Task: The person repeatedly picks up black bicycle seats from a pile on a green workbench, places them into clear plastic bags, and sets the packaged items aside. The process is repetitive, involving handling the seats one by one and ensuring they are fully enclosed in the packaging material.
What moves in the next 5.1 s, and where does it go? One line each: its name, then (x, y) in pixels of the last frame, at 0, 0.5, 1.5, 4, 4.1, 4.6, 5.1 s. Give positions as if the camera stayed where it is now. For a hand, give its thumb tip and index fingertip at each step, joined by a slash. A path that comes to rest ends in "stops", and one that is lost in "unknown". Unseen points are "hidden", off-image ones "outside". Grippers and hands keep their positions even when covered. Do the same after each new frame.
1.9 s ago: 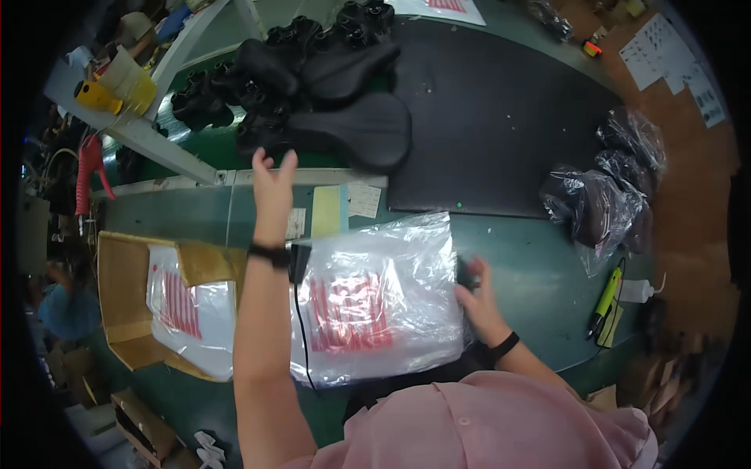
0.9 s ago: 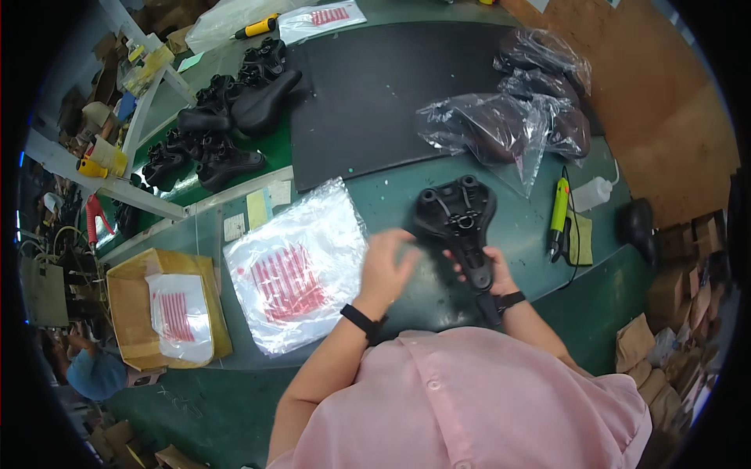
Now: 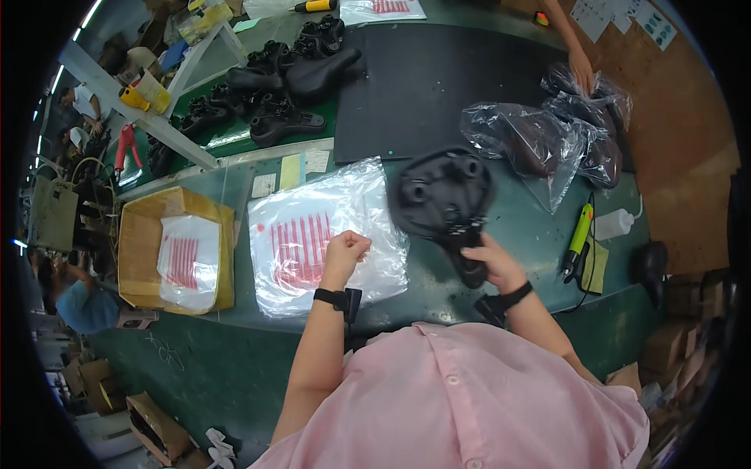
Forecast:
black bicycle seat: (444, 202) (383, 190) (397, 190) hidden hidden (520, 42) (520, 42)
black bicycle seat: (284, 121) (284, 121) (284, 121) (307, 112) (313, 121) (457, 192) (464, 217)
clear plastic bag: (329, 238) (319, 244) (412, 188) hidden hidden (514, 40) (514, 40)
left hand: (369, 242)/(367, 243) (301, 255)/(299, 260) (478, 308)/(494, 290) (286, 143)/(293, 115) (296, 155)/(300, 129) (398, 198)/(363, 181) (363, 229)/(361, 241)
right hand: (461, 252)/(452, 235) (393, 228)/(394, 208) (410, 239)/(428, 216) (519, 70)/(515, 70) (477, 89)/(469, 90) (465, 207)/(459, 202) (470, 245)/(466, 236)

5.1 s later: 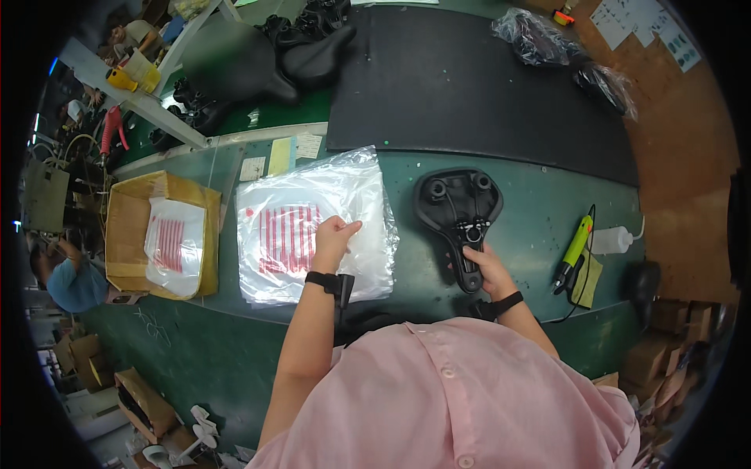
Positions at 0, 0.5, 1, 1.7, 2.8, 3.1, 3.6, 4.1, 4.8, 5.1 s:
black bicycle seat: (460, 216) (343, 204) (382, 186) (334, 214) (527, 40) (527, 40) (527, 40) (527, 40) hidden hidden
black bicycle seat: (241, 68) (241, 68) (241, 68) (241, 68) (296, 104) (431, 200) (411, 204) (354, 197) (331, 248) (330, 233)
clear plastic bag: (317, 229) (311, 234) (299, 256) (330, 201) (524, 40) (524, 40) (524, 40) (524, 40) hidden hidden
left hand: (353, 221)/(350, 233) (322, 244)/(324, 247) (269, 249)/(277, 242) (320, 270)/(331, 255) (396, 246)/(375, 210) (377, 234)/(369, 217) (340, 220)/(347, 235) (325, 233)/(328, 242) (287, 234)/(293, 229) (338, 282)/(348, 268)
right hand: (463, 249)/(459, 238) (348, 232)/(350, 223) (378, 241)/(386, 203) (344, 252)/(346, 228) (321, 121)/(316, 96) (472, 242)/(463, 222) (421, 252)/(411, 238) (361, 236)/(366, 222) (387, 265)/(377, 239) (377, 275)/(374, 251)

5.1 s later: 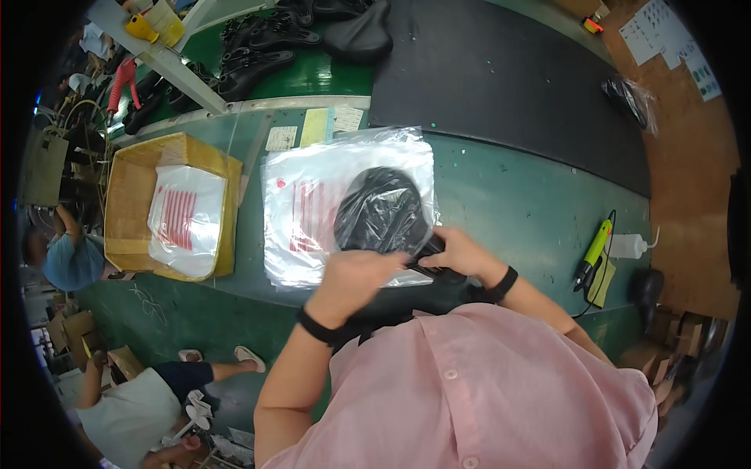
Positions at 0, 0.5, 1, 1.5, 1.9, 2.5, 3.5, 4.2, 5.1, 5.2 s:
black bicycle seat: (383, 215) (478, 141) (571, 51) (571, 51) hidden hidden hidden hidden hidden hidden
black bicycle seat: (359, 36) (359, 36) (360, 38) (422, 52) (521, 196) (522, 210) (420, 168) (372, 205) (538, 10) (538, 10)
clear plastic bag: (378, 205) (482, 147) (573, 52) (573, 52) hidden hidden hidden hidden hidden hidden
clear plastic bag: (317, 217) (317, 217) (317, 217) (317, 217) (317, 217) (362, 209) (346, 198) (357, 192) (540, 10) (540, 10)
left hand: (390, 269)/(404, 254) (487, 253)/(498, 216) (415, 236)/(413, 204) (404, 225)/(403, 198) (417, 204)/(407, 191) (395, 197)/(389, 204) (291, 207)/(295, 211) (384, 267)/(403, 252) (348, 231)/(349, 211) (348, 233)/(350, 215)
right hand: (421, 261)/(418, 236) (490, 168)/(492, 158) (370, 19)/(384, 21) (457, 81)/(458, 61) (527, 237)/(517, 223) (495, 235)/(499, 226) (426, 214)/(429, 184) (410, 247)/(402, 225) (380, 28)/(391, 9) (371, 28)/(384, 8)

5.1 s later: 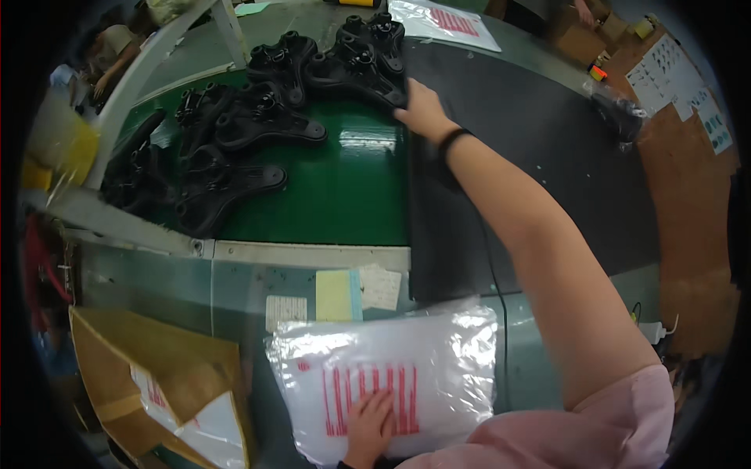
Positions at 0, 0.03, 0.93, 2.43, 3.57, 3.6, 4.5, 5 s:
black bicycle seat: (350, 76) (348, 76) (537, 392) (449, 360) (439, 356) (443, 344) (608, 111) (608, 111)
black bicycle seat: (221, 191) (221, 191) (221, 191) (221, 191) (221, 191) (221, 191) (316, 188) (489, 392)
clear plastic bag: (385, 381) (385, 381) (385, 381) (382, 402) (443, 339) (449, 340) (605, 109) (605, 109)
left hand: (391, 410)/(389, 391) (392, 413)/(391, 396) (531, 420)/(551, 358) (452, 395)/(447, 392) outside/(530, 464) outside/(548, 461) (461, 419)/(465, 390) (500, 431)/(471, 397)
right hand: (397, 112)/(411, 82) (383, 111)/(398, 79) (550, 418)/(511, 428) (472, 411)/(462, 384) (482, 434)/(478, 393) (484, 428)/(481, 385) (360, 207)/(361, 161) (529, 387)/(480, 421)

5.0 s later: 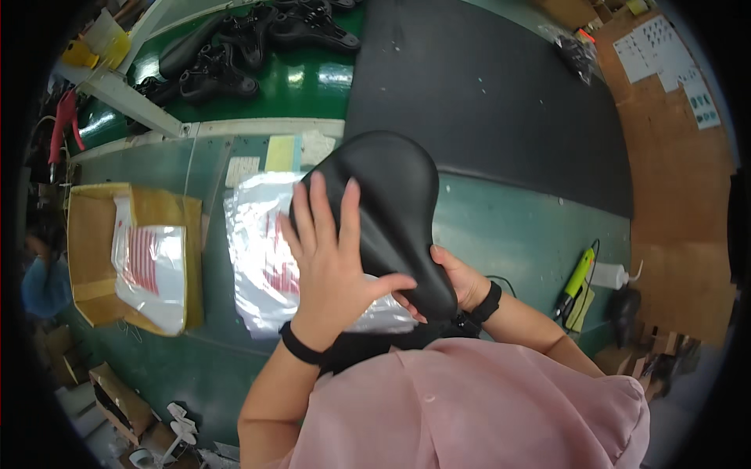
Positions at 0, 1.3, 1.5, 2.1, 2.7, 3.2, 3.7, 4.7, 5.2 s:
black bicycle seat: (381, 211) (510, 291) (492, 300) (381, 255) (347, 326) (387, 273) (556, 80) (589, 78) hidden
black bicycle seat: hidden hidden hidden hidden hidden (245, 230) (245, 230) (495, 249) (500, 255)
clear plastic bag: (282, 258) (337, 258) (338, 261) (325, 270) (324, 271) (388, 261) (556, 77) (588, 76) hidden
clear plastic bag: hidden hidden hidden hidden hidden (318, 284) (318, 284) (318, 284) (343, 292)
left hand: (401, 275)/(348, 185) (383, 255)/(380, 256) (376, 259)/(373, 264) (334, 266)/(336, 264) (281, 268)/(288, 262) (428, 368)/(436, 361) (344, 328)/(349, 316) (419, 283)/(399, 251) (380, 276)/(372, 284)
right hand: (436, 237)/(389, 274) (485, 306)/(515, 274) (474, 306)/(477, 283) (379, 273)/(383, 239) (397, 298)/(387, 275) (402, 299)/(397, 275) (529, 90)/(522, 87) (510, 273)/(485, 272) (494, 295)/(485, 283)

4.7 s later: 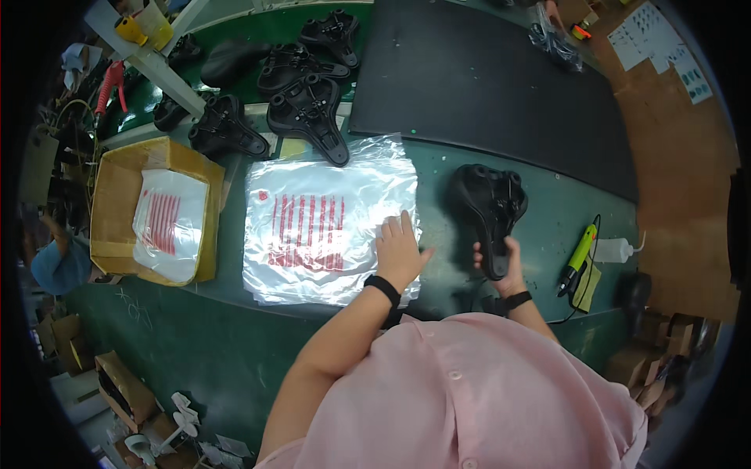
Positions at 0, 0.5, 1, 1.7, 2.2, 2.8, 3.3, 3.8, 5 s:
black bicycle seat: (489, 211) (491, 211) (375, 202) (351, 228) (365, 229) (564, 102) (579, 64) stops
black bicycle seat: (307, 114) (307, 114) (307, 114) (307, 114) (307, 114) (307, 114) (308, 102) (474, 176) (406, 199)
clear plastic bag: (329, 223) (341, 231) (322, 241) (320, 236) (355, 231) (564, 99) (578, 63) stops
left hand: (418, 244)/(398, 213) (381, 238)/(374, 247) (324, 247)/(325, 248) (335, 241)/(337, 232) (407, 302)/(416, 292) (433, 262)/(426, 226) (414, 238)/(413, 228) (391, 234)/(390, 237) (324, 245)/(328, 244)
right hand: (506, 236)/(482, 236) (489, 251)/(481, 242) (390, 241)/(387, 229) (396, 279)/(398, 240) (405, 273)/(409, 256) (551, 102)/(545, 102) (330, 135)/(341, 106) (520, 235)/(471, 229) (412, 247)/(427, 219)

